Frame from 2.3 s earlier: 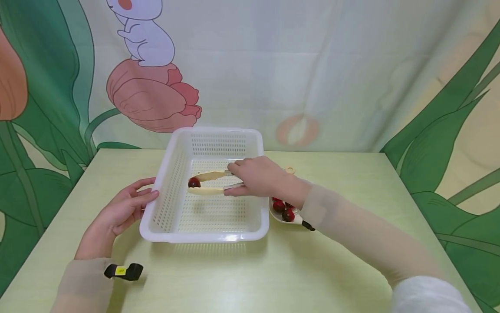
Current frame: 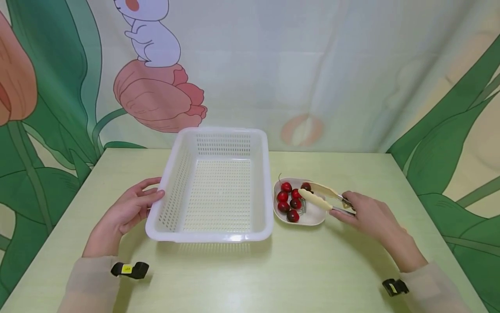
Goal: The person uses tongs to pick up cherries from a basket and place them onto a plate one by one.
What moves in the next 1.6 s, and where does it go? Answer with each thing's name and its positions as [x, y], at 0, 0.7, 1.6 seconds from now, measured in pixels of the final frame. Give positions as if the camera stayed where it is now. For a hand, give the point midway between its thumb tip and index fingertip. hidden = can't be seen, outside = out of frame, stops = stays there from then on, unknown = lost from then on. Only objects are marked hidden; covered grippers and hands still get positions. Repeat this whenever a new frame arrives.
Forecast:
cream-tipped metal tongs: [330, 203] [332, 205] [353, 202]
dark red cherry: [307, 189] [311, 207] [311, 207]
right hand: [322, 204] [323, 208] [331, 199]

